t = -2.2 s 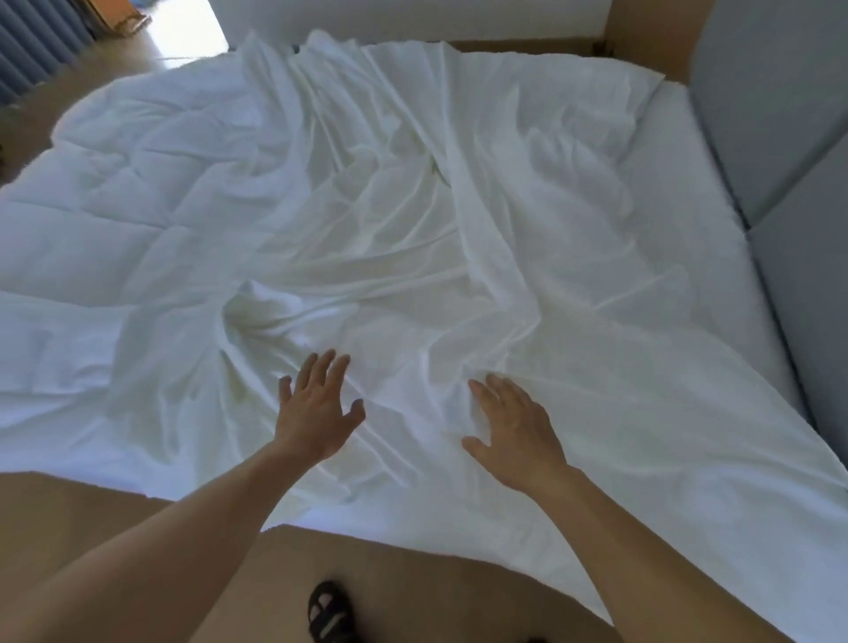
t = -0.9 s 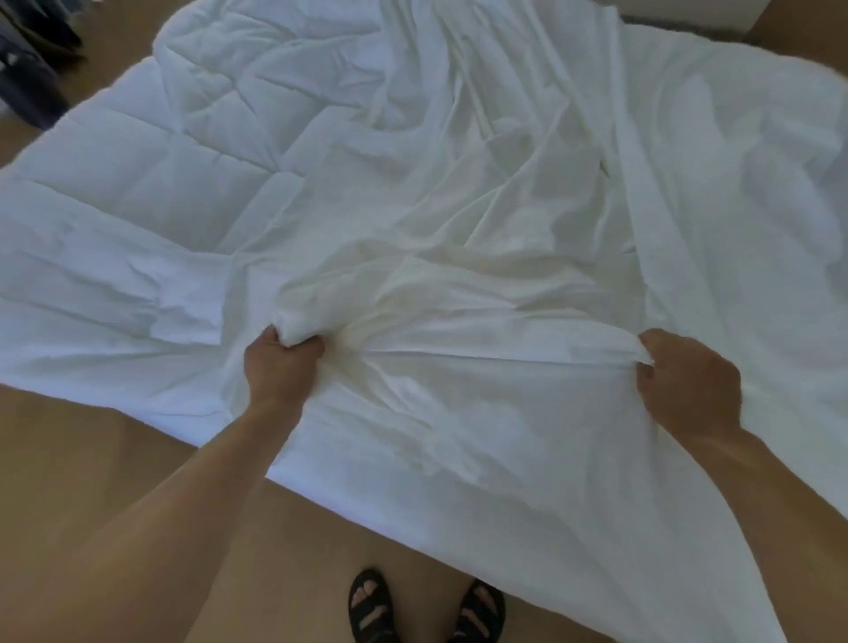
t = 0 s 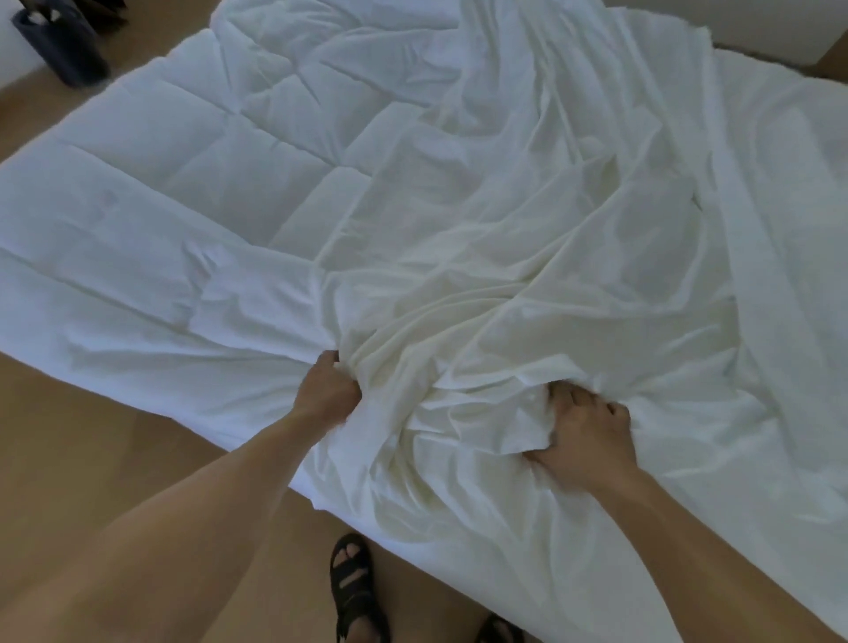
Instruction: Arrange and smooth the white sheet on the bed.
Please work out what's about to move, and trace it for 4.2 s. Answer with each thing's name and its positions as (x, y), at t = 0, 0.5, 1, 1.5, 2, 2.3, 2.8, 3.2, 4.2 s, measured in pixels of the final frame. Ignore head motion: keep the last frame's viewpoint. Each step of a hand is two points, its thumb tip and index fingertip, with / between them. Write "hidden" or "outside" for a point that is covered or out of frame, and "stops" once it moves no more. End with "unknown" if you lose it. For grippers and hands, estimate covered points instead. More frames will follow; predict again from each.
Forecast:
white sheet (duvet cover): (616, 272) (563, 250) (562, 258) (567, 241) (549, 223) (561, 221) (477, 202) (411, 170) (480, 204)
left hand: (370, 378)/(348, 367) (207, 289)/(197, 297) (322, 369)/(314, 376) (358, 394)/(373, 392) (129, 192)/(115, 215) (175, 316)/(153, 320) (228, 237)/(222, 254) (129, 191)/(127, 202) (256, 258)/(246, 270)
right hand: (521, 441)/(556, 388) (585, 362)/(596, 349) (464, 496)/(489, 402) (522, 357)/(519, 340) (656, 353)/(666, 334) (579, 451)/(587, 396) (412, 335)/(455, 274) (445, 311)/(457, 299) (470, 328)/(513, 329)

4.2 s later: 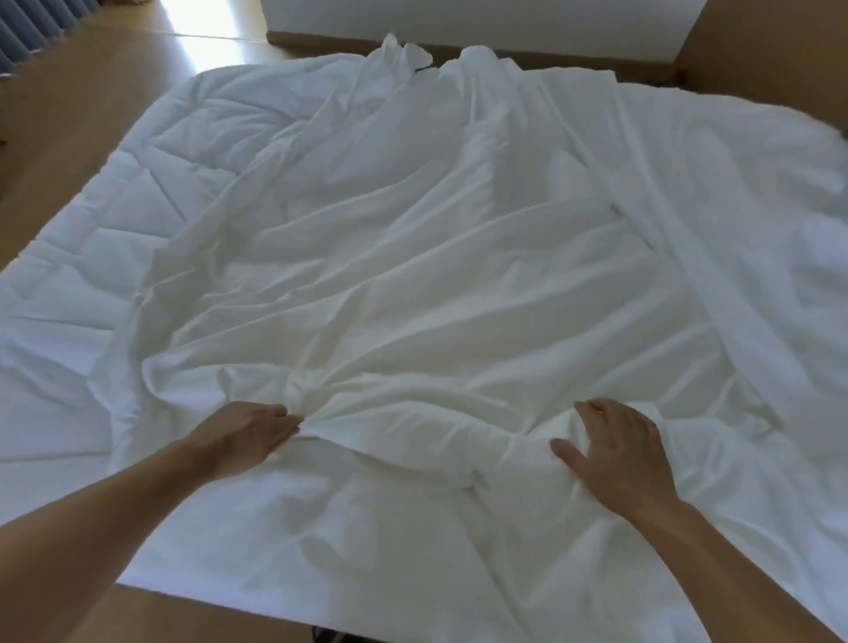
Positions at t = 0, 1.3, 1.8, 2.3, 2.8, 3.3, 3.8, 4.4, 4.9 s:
white sheet (duvet cover): (517, 312) (525, 298) (563, 303) (678, 337) (757, 319) (824, 351) outside outside outside
left hand: (300, 425)/(286, 435) (376, 372)/(362, 383) (595, 485)/(599, 409) (770, 513)/(756, 469) (815, 529)/(781, 521) outside outside outside outside
right hand: (550, 440)/(579, 420) (565, 448)/(564, 456) (711, 502)/(703, 514) outside outside outside outside outside outside

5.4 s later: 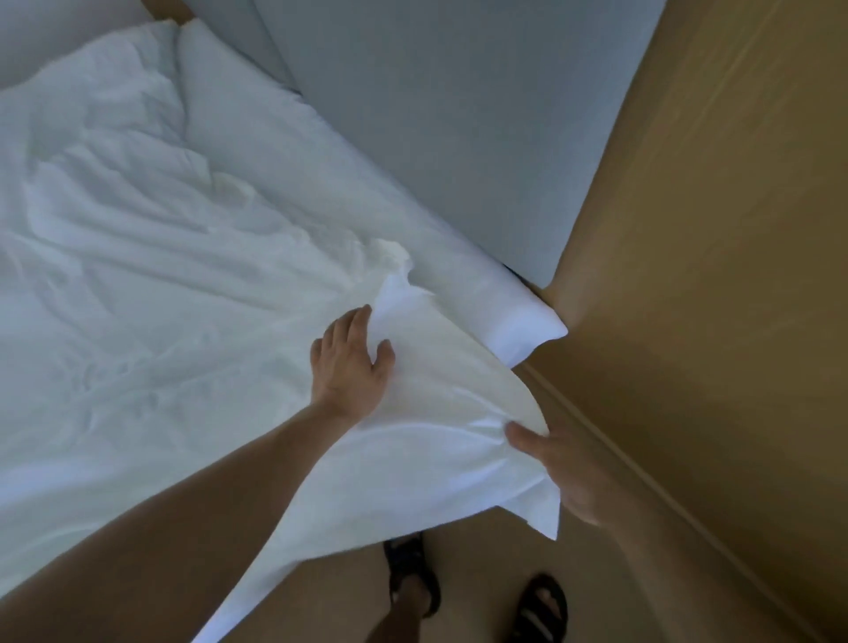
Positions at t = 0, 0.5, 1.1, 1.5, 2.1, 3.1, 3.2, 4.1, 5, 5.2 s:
white sheet (duvet cover): (172, 351) (147, 438) (184, 438) (120, 455) outside outside outside outside outside outside
left hand: (387, 342)/(364, 312) (406, 434)/(380, 388) (371, 431)/(328, 416) (346, 430)/(369, 438) (232, 495)/(232, 473) outside outside outside outside outside
right hand: (503, 428)/(493, 438) (576, 509)/(568, 498) (512, 510)/(518, 483) (416, 601)/(426, 541) outside/(213, 593) outside outside outside (32, 398)/outside (28, 391)/(35, 390)

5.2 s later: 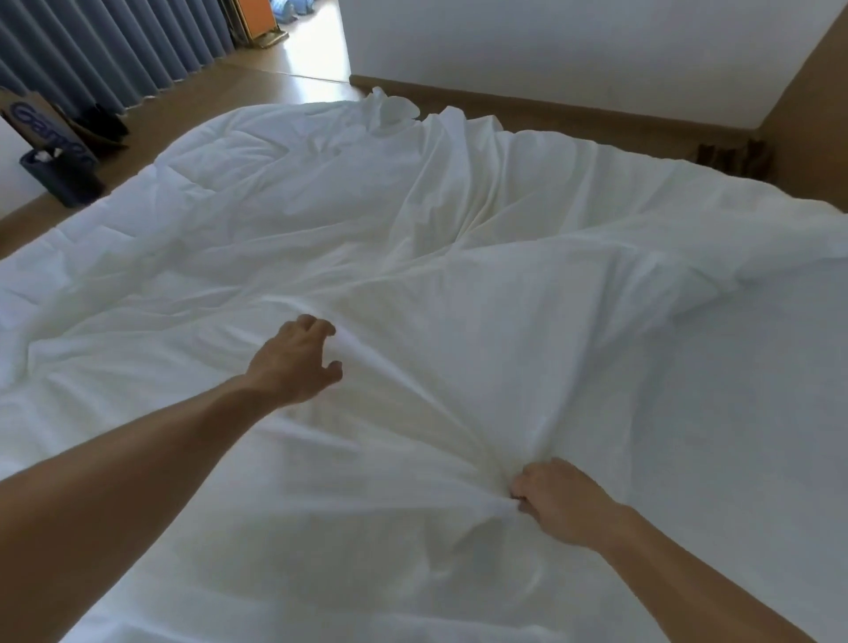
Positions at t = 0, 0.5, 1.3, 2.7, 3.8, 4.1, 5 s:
white sheet (duvet cover): (391, 312) (414, 299) (349, 392) outside outside outside (549, 588)
left hand: (343, 360)/(333, 325) (332, 340)/(302, 296) (352, 592)/(374, 516) outside outside outside outside
right hand: (521, 503)/(523, 504) (512, 433)/(513, 413) (428, 453)/(459, 439) outside outside outside outside

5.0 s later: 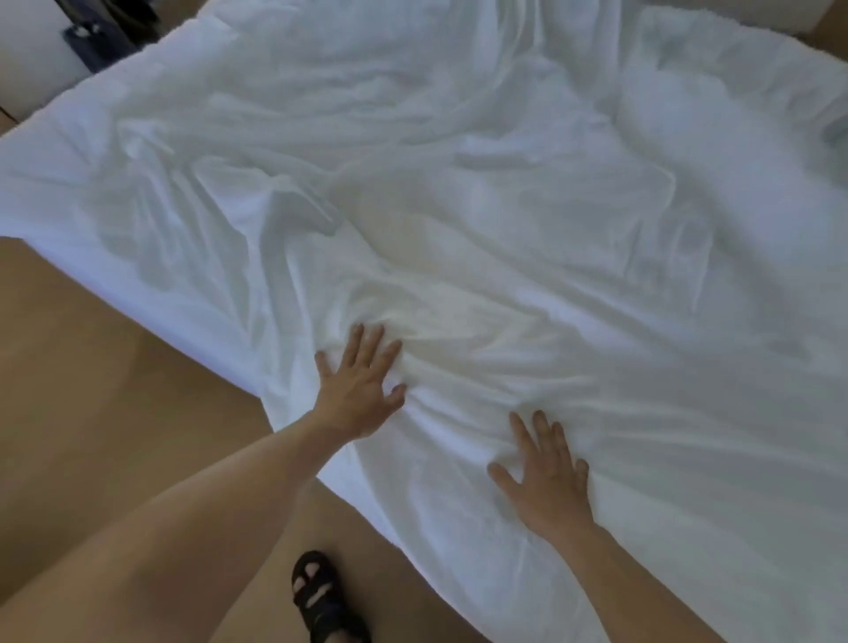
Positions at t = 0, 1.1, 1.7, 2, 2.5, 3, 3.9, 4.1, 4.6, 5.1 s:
white sheet (duvet cover): (517, 239) (324, 186) (287, 178) (273, 169) (272, 153) (240, 147) (145, 100) (162, 111) (103, 88) (203, 107)
white quilted duvet: (60, 159) (60, 159) (60, 159) (60, 159) (60, 159) (60, 159) (60, 159) (60, 159) (60, 159) (69, 81)
left hand: (404, 381)/(395, 335) (172, 322)/(167, 333) (103, 304)/(129, 324) (116, 248)/(148, 279) (127, 205)/(148, 229) (62, 239)/(58, 243) outside (31, 204)/(60, 219) (37, 218)/(48, 239) outside
right hand: (492, 458)/(519, 409) (358, 367)/(395, 338) (279, 332)/(305, 291) (252, 341)/(309, 292) (250, 340)/(315, 293) (244, 327)/(329, 303) (148, 209)/(153, 211) (131, 198)/(141, 203) (31, 176)/(50, 185) (113, 182)/(146, 195)

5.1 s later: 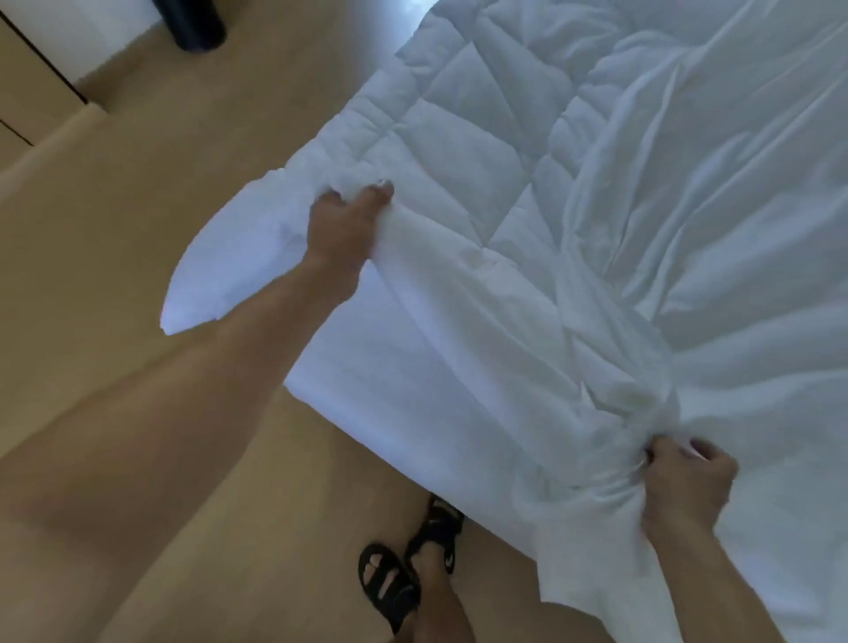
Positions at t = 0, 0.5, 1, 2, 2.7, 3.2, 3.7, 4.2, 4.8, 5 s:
white sheet (duvet cover): (729, 285) outside (791, 238) outside outside outside outside outside outside outside
white quilted duvet: (444, 186) (523, 81) (467, 102) (496, 102) (457, 184) (498, 130) outside (776, 272) stops
left hand: (391, 191)/(379, 194) (544, 82)/(537, 107) (429, 216)/(423, 237) (400, 257)/(416, 207) (315, 208)/(271, 196) (423, 104)/(425, 103) outside outside (676, 424)/(735, 410) (769, 435)/(836, 428)
right hand: (647, 438)/(663, 441) (633, 510)/(635, 483) (398, 399)/(415, 390) (457, 343)/(542, 310) (434, 293)/(458, 265) (605, 284)/(611, 275) outside outside (756, 440)/(762, 439) outside

